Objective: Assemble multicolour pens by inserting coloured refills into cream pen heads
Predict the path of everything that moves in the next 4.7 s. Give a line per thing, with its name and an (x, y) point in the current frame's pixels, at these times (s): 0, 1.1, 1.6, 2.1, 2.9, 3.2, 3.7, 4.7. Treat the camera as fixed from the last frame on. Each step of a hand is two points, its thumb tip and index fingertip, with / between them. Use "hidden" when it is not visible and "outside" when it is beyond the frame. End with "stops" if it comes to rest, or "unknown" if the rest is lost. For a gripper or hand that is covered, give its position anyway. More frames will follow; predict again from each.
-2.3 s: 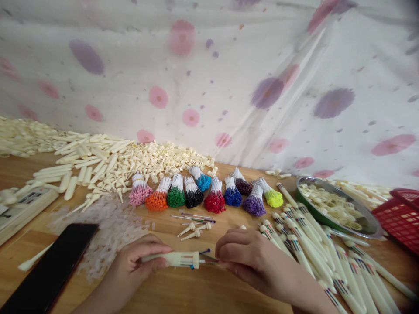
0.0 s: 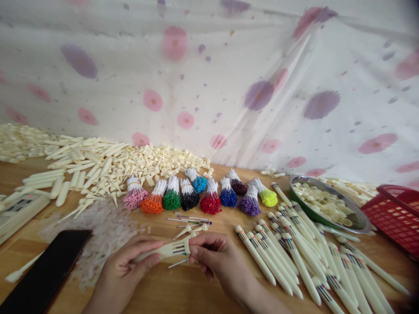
cream multicolour pen body: (167, 250) (153, 237) hidden hidden (163, 254) (165, 257) (167, 260) (171, 267)
white refill with dark maroon tip: hidden hidden hidden (225, 192) (207, 251) (206, 256) (201, 261) (197, 271)
left hand: (159, 253)/(164, 246) (150, 240)/(148, 233) unknown
right hand: (188, 244)/(183, 250) (233, 188)/(234, 193) (228, 194)/(231, 191) (234, 205)/(238, 216) (226, 251)/(231, 260) (223, 257)/(233, 271) (223, 265)/(219, 275) (212, 280)/(204, 283)

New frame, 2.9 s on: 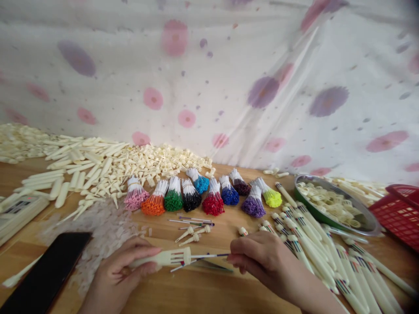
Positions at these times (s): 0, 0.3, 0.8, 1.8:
cream multicolour pen body: (165, 258) (167, 262) (169, 265) (173, 272)
white refill with dark maroon tip: (211, 256) (209, 261) (204, 267) (201, 278)
left hand: (157, 261)/(161, 252) (159, 266)/(165, 254) (160, 267)/(166, 258) (165, 272)/(171, 264)
right hand: (231, 257)/(236, 265) (228, 262)/(239, 277) (228, 271)/(224, 282) (217, 288)/(208, 291)

